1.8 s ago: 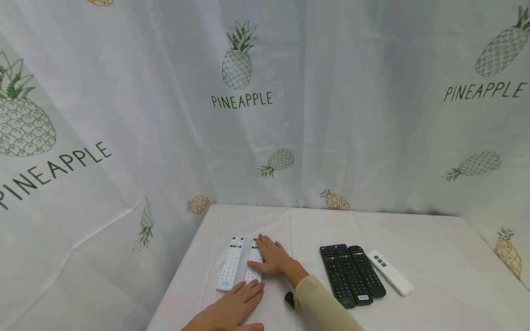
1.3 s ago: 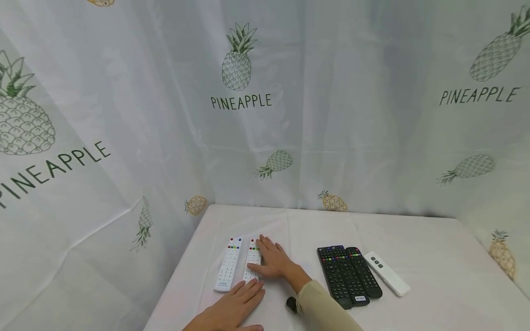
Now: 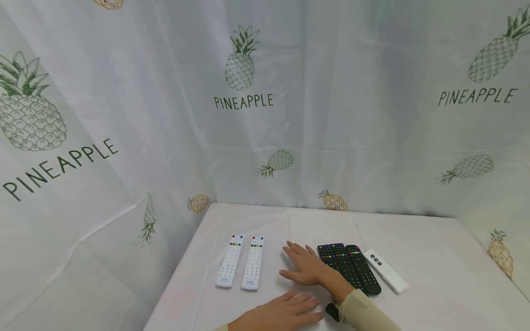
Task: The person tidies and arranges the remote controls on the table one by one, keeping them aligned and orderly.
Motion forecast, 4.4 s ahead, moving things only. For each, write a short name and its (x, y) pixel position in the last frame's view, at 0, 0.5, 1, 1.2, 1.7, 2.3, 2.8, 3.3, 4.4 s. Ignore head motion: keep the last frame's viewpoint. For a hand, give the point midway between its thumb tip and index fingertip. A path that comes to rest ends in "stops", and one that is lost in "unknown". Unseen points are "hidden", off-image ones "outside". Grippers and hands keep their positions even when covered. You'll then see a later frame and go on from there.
black rectangular remote control: (333, 272) (333, 272) (333, 272) (333, 274) (332, 274) (334, 273) (334, 274) (332, 273) (322, 269)
right hand: (283, 264) (302, 264) (317, 262) (319, 263) (319, 263) (320, 264) (320, 264) (318, 263) (310, 263)

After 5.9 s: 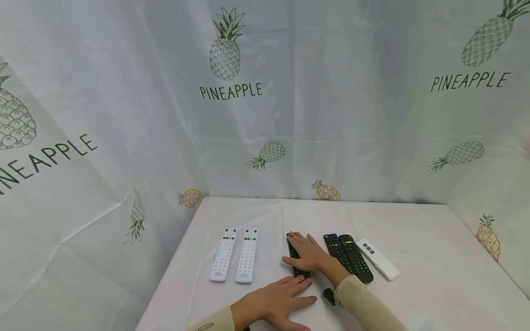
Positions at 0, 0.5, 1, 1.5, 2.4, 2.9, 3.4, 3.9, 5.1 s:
black rectangular remote control: (298, 257) (293, 256) (288, 256) (284, 256) (279, 255) (277, 255) stops
right hand: (287, 250) (281, 249) (278, 248) (275, 247) (270, 247) (267, 247) stops

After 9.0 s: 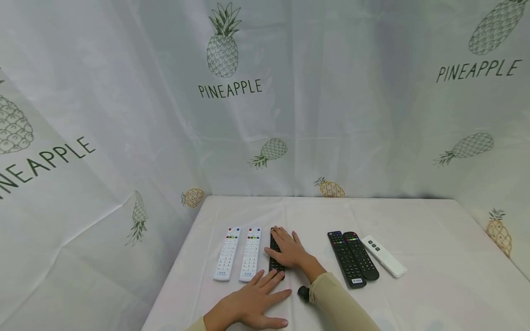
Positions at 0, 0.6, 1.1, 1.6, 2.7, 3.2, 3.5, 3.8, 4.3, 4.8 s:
right hand: (269, 243) (269, 243) (269, 243) (269, 244) (269, 243) (271, 242) (271, 242) (271, 242) (274, 238) (295, 239)

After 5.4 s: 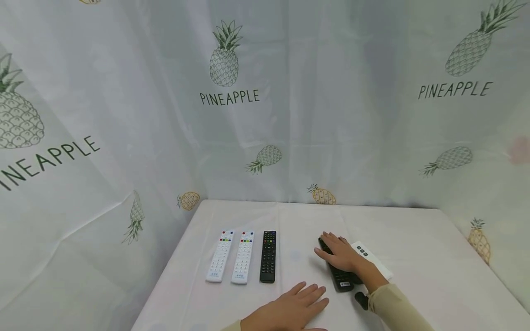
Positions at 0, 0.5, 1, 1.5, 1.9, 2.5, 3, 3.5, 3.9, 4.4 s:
black remote control with blue top and white sticker: (335, 263) (335, 264) (334, 264) (334, 262) (334, 263) (330, 264) (323, 261) (315, 259) stops
left hand: (330, 323) (345, 323) (350, 321) (355, 319) (353, 321) (346, 323) (338, 320) (330, 318) unknown
right hand: (322, 245) (321, 248) (321, 248) (320, 248) (320, 248) (318, 250) (311, 249) (303, 247) unknown

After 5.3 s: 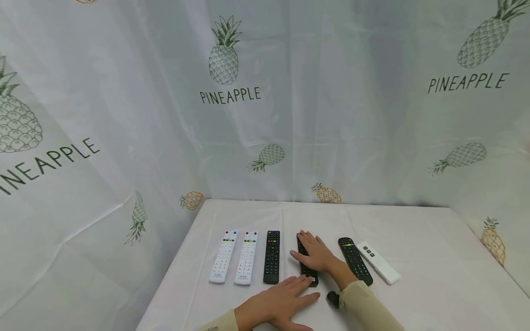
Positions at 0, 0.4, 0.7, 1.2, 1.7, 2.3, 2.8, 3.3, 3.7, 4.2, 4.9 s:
black remote control with blue top and white sticker: (307, 259) (305, 259) (303, 259) (300, 258) (298, 258) stops
left hand: (319, 319) (314, 315) (313, 318) (313, 317) (312, 317) stops

